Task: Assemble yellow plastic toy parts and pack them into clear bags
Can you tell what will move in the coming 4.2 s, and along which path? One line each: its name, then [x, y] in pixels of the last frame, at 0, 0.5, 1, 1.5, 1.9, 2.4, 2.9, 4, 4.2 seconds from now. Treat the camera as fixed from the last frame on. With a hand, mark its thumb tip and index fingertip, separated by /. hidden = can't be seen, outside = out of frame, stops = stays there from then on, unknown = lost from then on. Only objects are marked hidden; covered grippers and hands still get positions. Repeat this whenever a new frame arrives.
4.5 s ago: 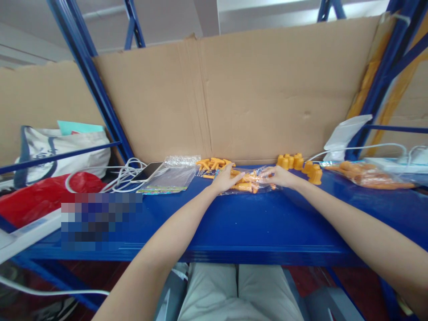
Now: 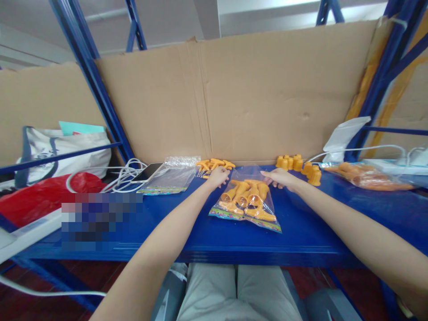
left hand: [228, 172]/[230, 174] [230, 177]/[229, 177] [232, 177]/[230, 175] [229, 180]/[231, 178] [225, 179]/[230, 183] [230, 178]/[231, 183] [243, 176]/[243, 182] [250, 178]/[250, 184] [252, 178]/[252, 184]
right hand: [258, 171]/[264, 181] [262, 174]/[264, 173] [261, 178]/[261, 174] [264, 179]/[264, 176] [270, 175]/[265, 179] [269, 176]/[267, 181] [266, 177]/[268, 185] [263, 172]/[262, 176] [261, 174]/[260, 179]

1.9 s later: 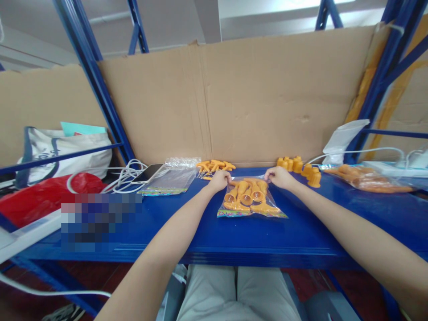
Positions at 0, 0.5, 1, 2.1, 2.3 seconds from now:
left hand: [225, 180]/[230, 184] [230, 179]/[232, 184] [243, 178]/[243, 184] [250, 180]/[250, 186] [252, 180]/[252, 185]
right hand: [270, 177]/[266, 181] [269, 178]/[267, 182] [266, 179]/[268, 186] [263, 173]/[262, 177] [262, 176]/[260, 181]

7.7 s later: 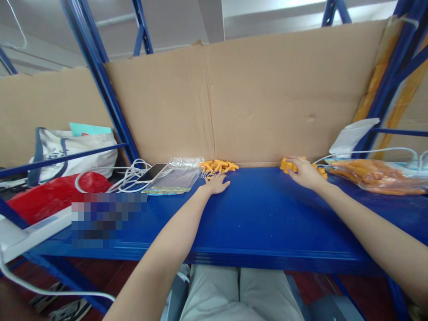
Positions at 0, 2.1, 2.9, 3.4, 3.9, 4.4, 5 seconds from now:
yellow T-handle corkscrew: [211, 177] [232, 171] [228, 182] [230, 180] [232, 183] [234, 182] [235, 180]
yellow plastic sleeve cap: hidden hidden [269, 174] [268, 174] [263, 178] [258, 178] [255, 177]

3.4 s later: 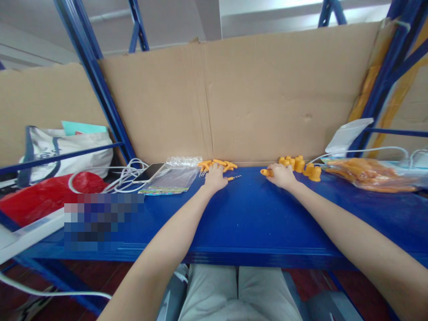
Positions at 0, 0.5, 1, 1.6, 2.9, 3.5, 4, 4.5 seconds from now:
yellow plastic sleeve cap: [266, 173] [261, 178] [256, 178] [253, 176] stops
left hand: [226, 178]/[226, 171] [224, 185]/[225, 184] [226, 185]/[229, 182] [234, 184]/[236, 179] [236, 183]/[235, 176] stops
right hand: [267, 175]/[266, 172] [262, 178]/[261, 172] [259, 180]/[255, 173] [254, 179]/[251, 172] [255, 177]/[255, 172] [254, 172]/[256, 179] [252, 168]/[258, 182] [252, 172]/[253, 177]

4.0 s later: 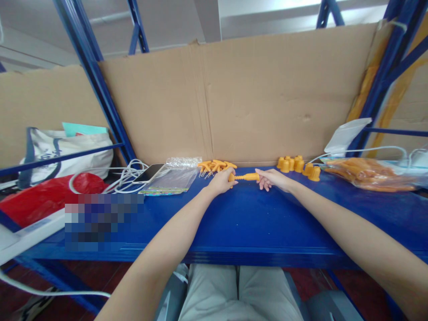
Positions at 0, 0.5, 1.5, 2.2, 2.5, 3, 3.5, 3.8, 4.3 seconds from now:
yellow T-handle corkscrew: [234, 177] [233, 178] [234, 177] [234, 175] [248, 166] [258, 167] stops
yellow plastic sleeve cap: [252, 177] [251, 176] [251, 175] [251, 174] [264, 166] [263, 173] stops
left hand: [235, 182]/[235, 175] [235, 182]/[235, 175] [235, 181]/[235, 174] [234, 180]/[235, 173] [226, 178]/[227, 166] [221, 179]/[222, 176] [223, 180]/[224, 179] [225, 181]/[225, 181] [228, 180]/[228, 179]
right hand: [252, 168]/[258, 182] [251, 172]/[253, 177] [252, 175]/[253, 176] [251, 175]/[252, 174] [262, 167]/[265, 165] [263, 176]/[259, 170] [262, 176]/[259, 166] stops

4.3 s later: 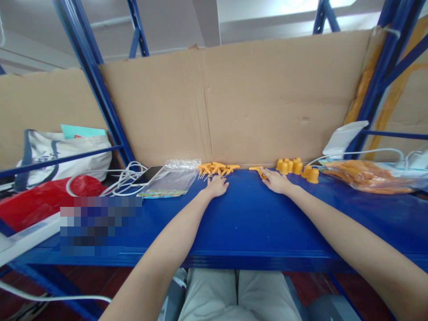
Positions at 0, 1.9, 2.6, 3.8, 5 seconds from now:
yellow T-handle corkscrew: [225, 173] [233, 179] [234, 180] [234, 183] [237, 180]
yellow plastic sleeve cap: [313, 176] hidden [265, 177] [256, 180] [253, 179]
left hand: [227, 182]/[227, 181] [230, 183]/[230, 182] [231, 181]/[232, 182] [229, 184]/[230, 185] [234, 181]/[236, 182]
right hand: [263, 178]/[259, 169] [297, 169]/[302, 166] [264, 181]/[267, 183] [258, 181]/[254, 179] [253, 170]/[258, 183]

